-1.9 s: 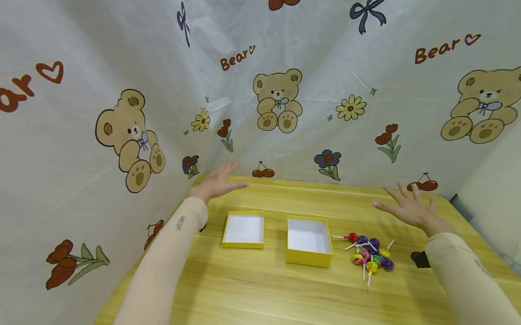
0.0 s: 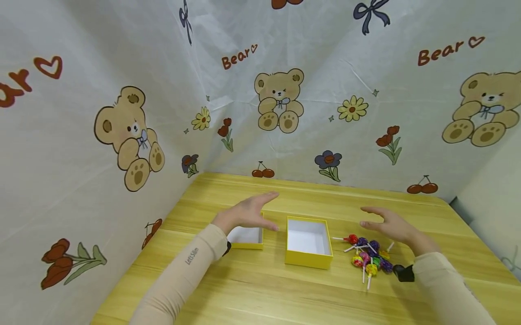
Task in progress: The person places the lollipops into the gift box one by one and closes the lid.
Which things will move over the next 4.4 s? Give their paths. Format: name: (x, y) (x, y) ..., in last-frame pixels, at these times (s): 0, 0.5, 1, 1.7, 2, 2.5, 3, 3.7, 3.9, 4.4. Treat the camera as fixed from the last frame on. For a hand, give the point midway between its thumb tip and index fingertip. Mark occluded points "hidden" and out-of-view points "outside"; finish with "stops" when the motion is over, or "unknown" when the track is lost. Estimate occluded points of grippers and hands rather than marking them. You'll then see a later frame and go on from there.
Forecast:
left hand: (283, 211) (289, 222) (297, 231) (301, 236) unknown
right hand: (366, 216) (362, 222) (361, 229) (356, 235) (357, 235) (356, 236) (355, 237) (355, 238) (355, 237) (358, 233)

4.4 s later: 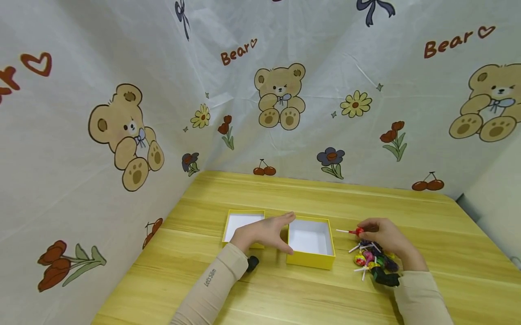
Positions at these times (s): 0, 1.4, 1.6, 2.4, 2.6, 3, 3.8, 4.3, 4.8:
red lollipop: (357, 231) (360, 223) (360, 222) (355, 219) (351, 217) (345, 218) (332, 220) (318, 225) (307, 231)
right hand: (362, 232) (365, 221) (364, 219) (358, 218) (354, 217) (348, 219) (335, 223) (322, 227) (312, 234)

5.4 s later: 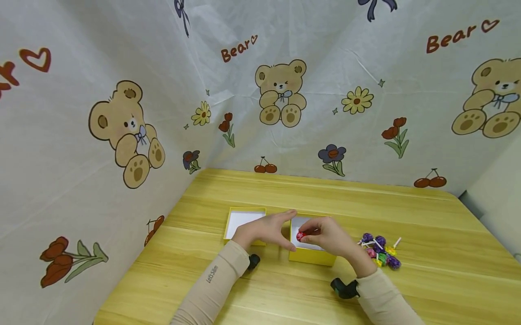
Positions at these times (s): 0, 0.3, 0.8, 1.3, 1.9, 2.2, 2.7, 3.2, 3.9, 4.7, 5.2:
red lollipop: (300, 237) (297, 239) (296, 241) (296, 242) hidden hidden hidden (312, 247) stops
right hand: (304, 238) (301, 241) (299, 243) (299, 243) (298, 243) (299, 242) (305, 233) (331, 218) (354, 218) (367, 225) (368, 231)

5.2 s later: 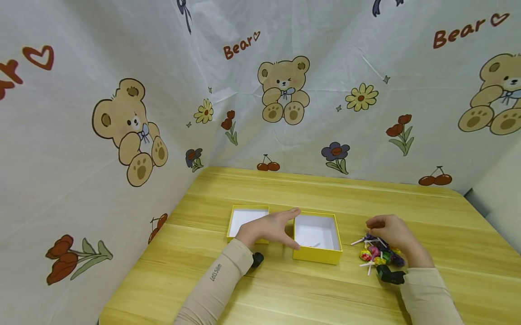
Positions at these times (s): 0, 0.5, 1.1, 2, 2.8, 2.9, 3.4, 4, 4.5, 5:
purple lollipop: (370, 237) (370, 236) (369, 236) (369, 234) (370, 228) (370, 227) (371, 224) (370, 221) (369, 216) (367, 214)
right hand: (372, 229) (373, 234) (374, 235) (374, 235) (374, 229) (374, 228) (375, 223) (374, 220) (373, 215) (369, 214)

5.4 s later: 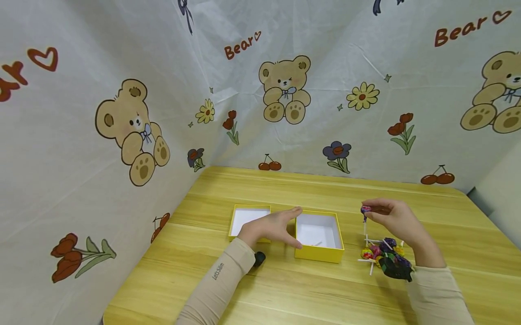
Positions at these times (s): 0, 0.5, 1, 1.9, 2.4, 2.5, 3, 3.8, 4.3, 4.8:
purple lollipop: (366, 211) (363, 210) (356, 207) (339, 210) (326, 215) (324, 215) (314, 221) (306, 229) (304, 231) (303, 234)
right hand: (367, 211) (364, 208) (359, 207) (343, 211) (331, 217) (329, 217) (318, 223) (310, 230) (308, 233) (308, 235)

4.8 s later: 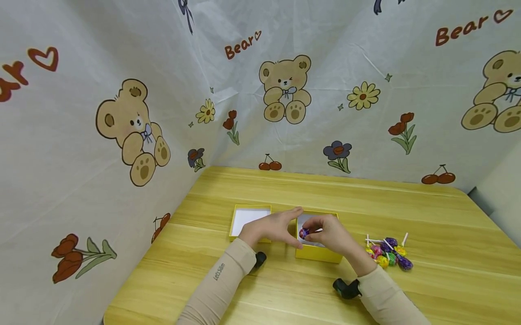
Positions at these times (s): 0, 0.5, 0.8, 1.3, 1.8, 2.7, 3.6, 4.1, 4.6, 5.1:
right hand: (308, 235) (308, 237) (307, 238) (307, 238) (310, 232) (357, 211) (386, 221) (390, 229) (393, 234) (395, 239)

